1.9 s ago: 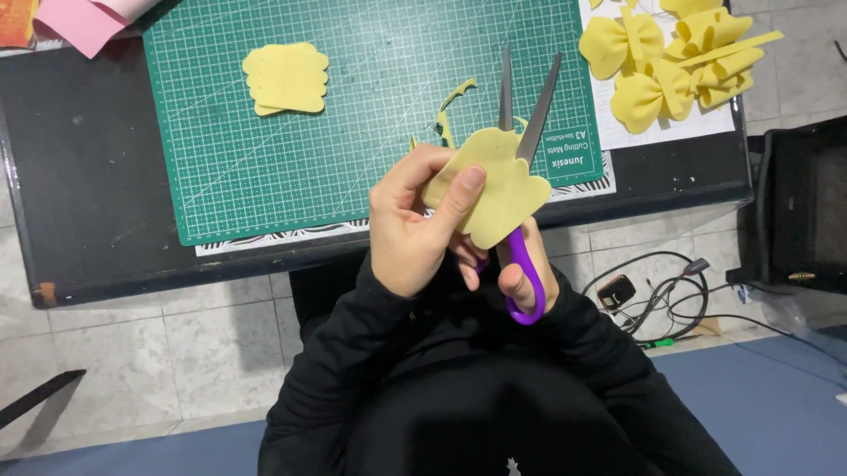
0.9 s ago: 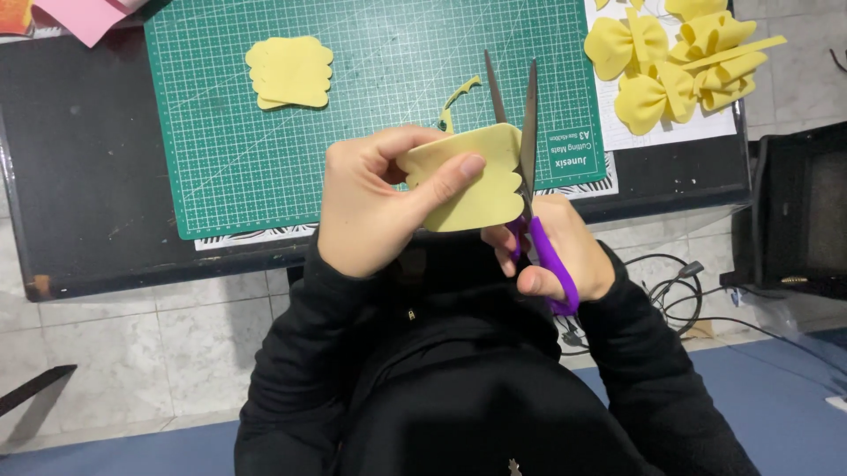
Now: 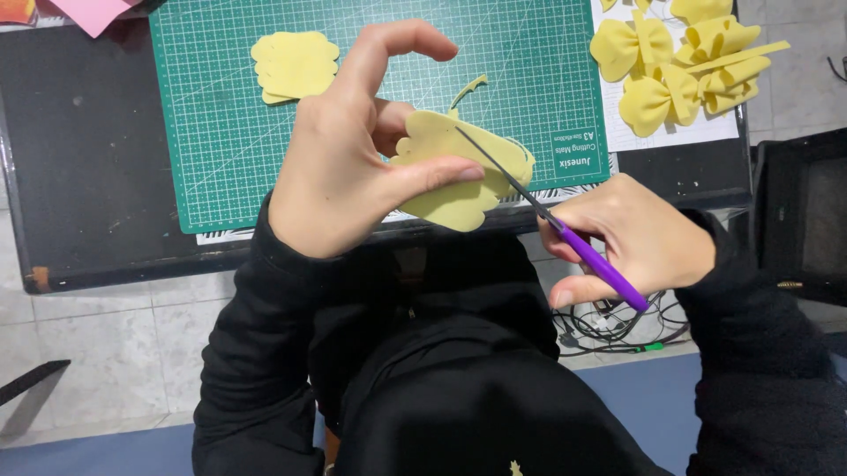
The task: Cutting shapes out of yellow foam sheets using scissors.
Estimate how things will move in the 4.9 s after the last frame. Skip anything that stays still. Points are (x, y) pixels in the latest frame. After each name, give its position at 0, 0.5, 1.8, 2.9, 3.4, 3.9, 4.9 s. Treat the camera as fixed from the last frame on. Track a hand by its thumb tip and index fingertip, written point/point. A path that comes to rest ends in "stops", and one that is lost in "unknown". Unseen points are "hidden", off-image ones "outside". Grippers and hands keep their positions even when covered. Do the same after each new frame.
purple-handled scissors: (544, 214) (540, 216) (513, 200) (524, 206) (528, 206) (570, 166) (590, 191)
scalloped yellow foam piece: (450, 169) (466, 182) (491, 209) (470, 202) (459, 200) (431, 167) (288, 76)
left hand: (482, 179)/(441, 51) (486, 193)/(464, 86) (487, 172)/(486, 181) (488, 170)/(479, 180) (478, 172)/(468, 174) (444, 139)/(444, 138) (448, 207)/(444, 170)
right hand: (547, 308)/(587, 263) (553, 317)/(565, 262) (509, 290)/(472, 249) (517, 292)/(521, 257) (520, 286)/(542, 254) (551, 246)/(574, 232) (541, 237)/(556, 238)

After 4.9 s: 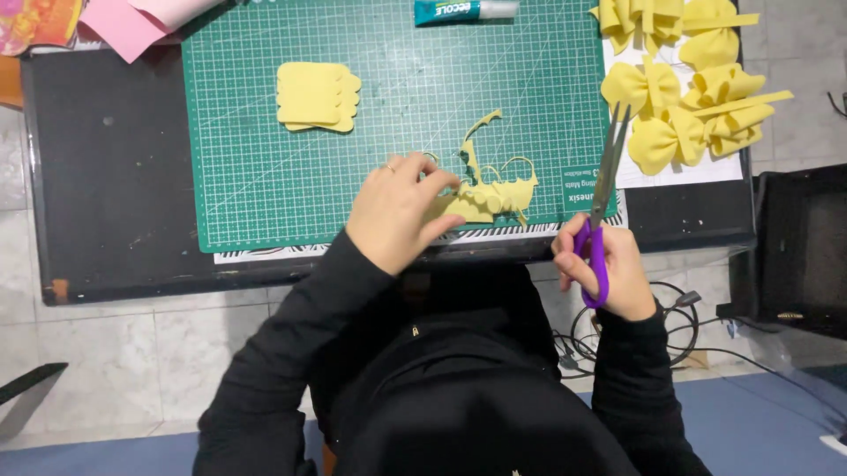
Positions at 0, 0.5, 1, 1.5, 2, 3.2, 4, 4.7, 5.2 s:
purple-handled scissors: (598, 212) (528, 201) (583, 181) (586, 183) (579, 175) (496, 252) (503, 248) (554, 202) (524, 203)
yellow foam strip: (479, 202) (481, 206) (474, 200) (487, 196) (475, 204) (460, 199) (474, 204) (450, 201) (433, 202)
left hand: (458, 221)/(455, 186) (466, 229)/(445, 192) (466, 206)/(462, 194) (435, 172)/(413, 142) (487, 213)/(480, 193) (476, 207)/(471, 204) (492, 218)/(487, 216) (465, 228)/(460, 213) (466, 231)/(464, 216)
right hand: (549, 255)/(563, 257) (491, 246)/(506, 232) (529, 222)/(550, 216) (520, 194)/(552, 204) (515, 197)/(548, 201) (471, 308)/(490, 297) (474, 305)/(496, 300) (500, 238)/(505, 229) (473, 230)/(477, 226)

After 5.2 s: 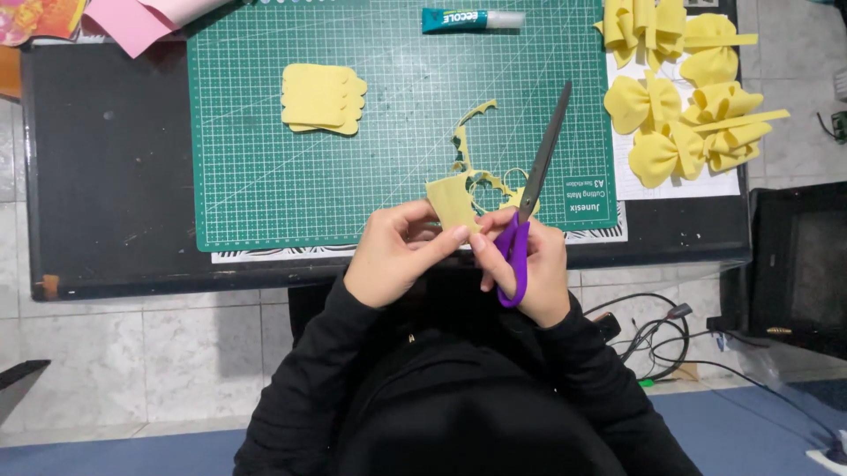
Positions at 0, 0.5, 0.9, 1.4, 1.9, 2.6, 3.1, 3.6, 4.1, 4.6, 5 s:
purple-handled scissors: (525, 210) (481, 290) (485, 280) (488, 284) stops
yellow foam strip: (453, 205) (447, 203) (457, 212) (460, 216) (461, 219) (464, 233) (466, 237) (468, 247) (471, 253) (472, 265) (475, 269)
left hand: (468, 237)/(465, 221) (458, 227)/(455, 222) (466, 241)/(464, 237) (470, 245)/(467, 240) (473, 247)/(469, 242) (469, 249)/(468, 241) (471, 250)/(471, 244) (472, 242)/(470, 233) (475, 248)/(474, 241) stops
right hand: (474, 236)/(477, 232) (461, 366)/(470, 326) (455, 354)/(471, 318) (461, 359)/(476, 322) (459, 354)/(483, 327) (455, 359)/(481, 332) (456, 351)/(485, 331) (454, 352)/(481, 326) (458, 349)/(485, 331) stops

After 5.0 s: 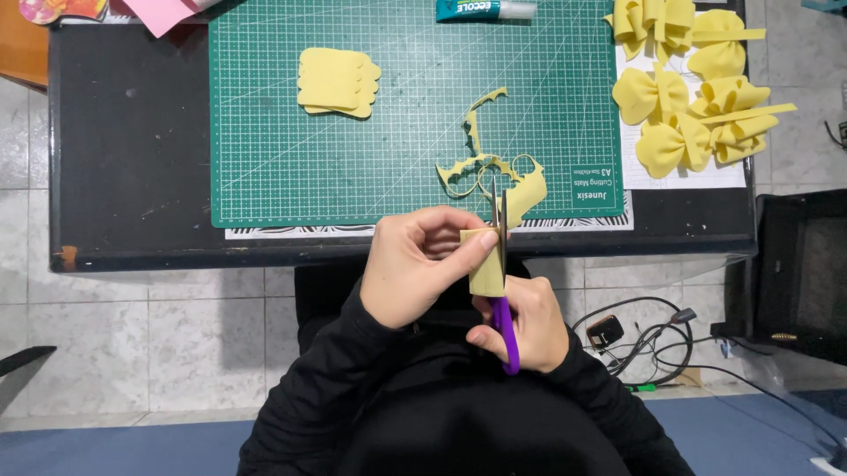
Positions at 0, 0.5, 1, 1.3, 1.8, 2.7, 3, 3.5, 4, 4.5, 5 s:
purple-handled scissors: (500, 280) (493, 304) (556, 249) (555, 229) (552, 219) (491, 277) (493, 277) stops
yellow foam strip: (484, 262) (475, 285) (452, 282) (428, 240) (466, 219) (465, 206) (471, 209) (469, 209) (472, 212) (478, 225) (478, 225)
left hand: (489, 240)/(488, 233) (479, 267)/(477, 261) (474, 287)/(459, 225) (450, 234)/(443, 200) (460, 234)/(441, 203) (474, 235)/(471, 233) (478, 239)/(475, 239) (477, 240)/(475, 240) (475, 237)/(474, 230) stops
right hand: (462, 336)/(492, 322) (456, 354)/(491, 345) (498, 285)/(504, 282) (500, 253)/(505, 243) (489, 242)/(516, 249) (461, 348)/(477, 312) (460, 344)/(478, 308) (458, 343)/(482, 315) (458, 335)/(488, 321) (460, 343)/(482, 314) (457, 331)/(488, 320)

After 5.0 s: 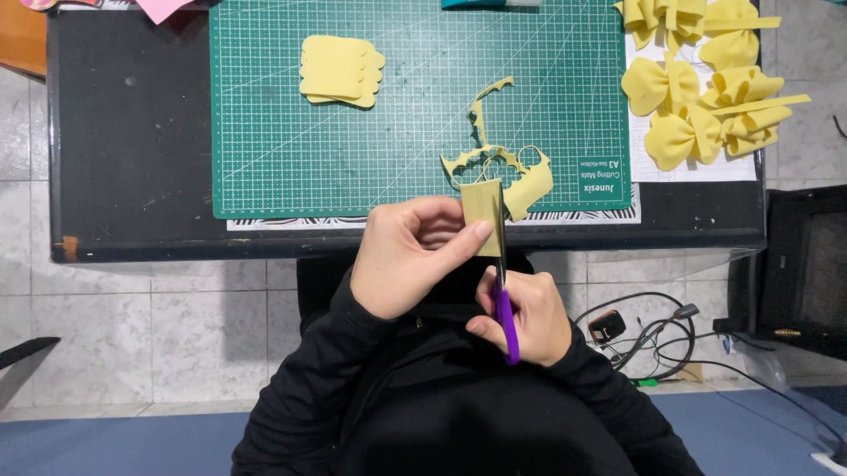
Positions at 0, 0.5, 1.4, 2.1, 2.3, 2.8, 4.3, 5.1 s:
purple-handled scissors: (503, 272) (503, 270) (504, 269) (499, 270) (498, 274) (560, 258) (494, 267) (498, 271)
yellow foam strip: (482, 218) (486, 231) (488, 240) (483, 257) (482, 262) (463, 250) (482, 194) (483, 199)
right hand: (460, 325)/(491, 315) (461, 326)/(485, 305) (463, 326)/(491, 310) (458, 327)/(489, 314) (457, 330)/(488, 318) (494, 286)/(509, 284) (459, 334)/(478, 301) (462, 332)/(490, 314)

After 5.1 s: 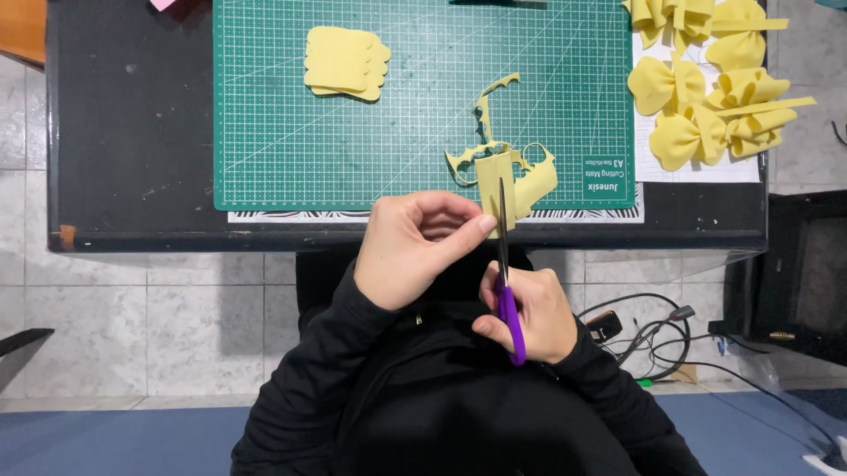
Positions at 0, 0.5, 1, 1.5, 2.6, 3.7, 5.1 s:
purple-handled scissors: (504, 268) (504, 266) (506, 265) (503, 265) (500, 257) (499, 227) (573, 210)
yellow foam strip: (492, 196) (493, 205) (496, 210) (493, 221) (492, 236) (364, 117) (348, 135)
narrow yellow foam strip: hidden hidden hidden hidden hidden (483, 180) (509, 185)
left hand: (486, 228)/(483, 222) (487, 223)/(483, 217) (490, 226)/(487, 222) (488, 210)/(484, 205) (485, 210)/(482, 205) (361, 94)/(348, 101) (508, 199)/(499, 194)
right hand: (468, 328)/(495, 311) (465, 325)/(491, 303) (466, 324)/(494, 306) (463, 328)/(492, 309) (460, 316)/(486, 298) (468, 272)/(490, 277) (516, 234)/(520, 226)

